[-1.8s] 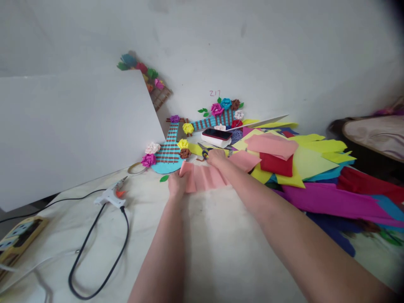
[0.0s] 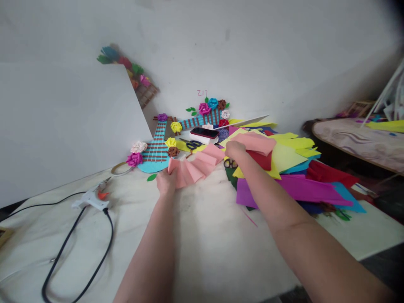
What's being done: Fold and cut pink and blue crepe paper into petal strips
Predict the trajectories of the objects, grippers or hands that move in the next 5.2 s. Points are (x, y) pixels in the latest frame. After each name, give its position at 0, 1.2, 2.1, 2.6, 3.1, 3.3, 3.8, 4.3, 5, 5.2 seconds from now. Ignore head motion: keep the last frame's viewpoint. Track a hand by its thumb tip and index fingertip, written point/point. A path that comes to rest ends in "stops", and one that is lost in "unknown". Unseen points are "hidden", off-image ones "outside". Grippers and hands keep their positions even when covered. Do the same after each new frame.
black-handled steel scissors: (230, 162) (217, 156) (195, 170) (203, 182) (189, 183) (186, 183) (184, 182) stops
pleated pink crepe paper strip: (193, 169) (188, 170) (181, 169) (178, 168) (174, 167) (173, 168) stops
left hand: (176, 169)/(174, 172) (174, 168)/(172, 171) (168, 168)/(166, 172) (166, 167)/(163, 170) (163, 167)/(162, 170) stops

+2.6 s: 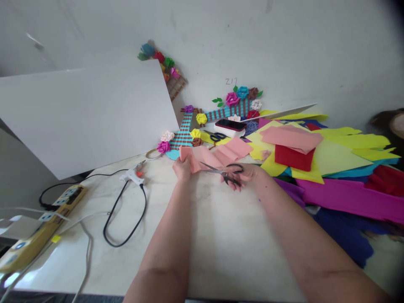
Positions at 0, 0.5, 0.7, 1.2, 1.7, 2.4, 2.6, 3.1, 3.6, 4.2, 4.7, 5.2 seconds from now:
black-handled steel scissors: (224, 173) (210, 172) (207, 172) (206, 171) (205, 170) stops
right hand: (221, 171)/(222, 182) (211, 169)/(208, 178) (208, 168)/(205, 177) (206, 167)/(204, 176) stops

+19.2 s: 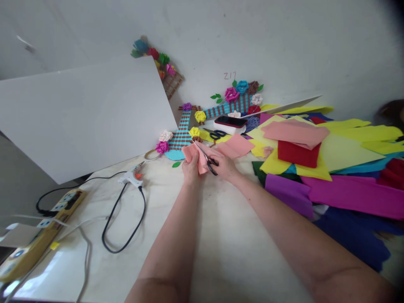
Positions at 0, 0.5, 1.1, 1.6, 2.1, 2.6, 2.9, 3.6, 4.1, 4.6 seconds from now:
black-handled steel scissors: (207, 158) (207, 158) (207, 158) (208, 157) (208, 157) (209, 157) (209, 157) (211, 155) (211, 162) (221, 145)
pleated pink crepe paper strip: (199, 157) (199, 158) (199, 158) (199, 158) (200, 158) (200, 158) (201, 158) (201, 158) (192, 156) (186, 155)
left hand: (198, 152)/(197, 153) (198, 151)/(197, 152) (197, 151)/(197, 153) (199, 152)/(198, 153) (200, 152)/(199, 153) (200, 152)/(199, 153) (201, 152)/(200, 153) (202, 152)/(201, 154) (192, 151)/(193, 152) (187, 151)/(186, 152)
right hand: (207, 165)/(206, 162) (208, 165)/(206, 161) (207, 165)/(206, 161) (206, 165)/(207, 162) (208, 163)/(208, 161) (209, 163)/(208, 160) (207, 164)/(211, 163) (211, 161)/(210, 159) (207, 163)/(206, 167) (218, 148)/(216, 149)

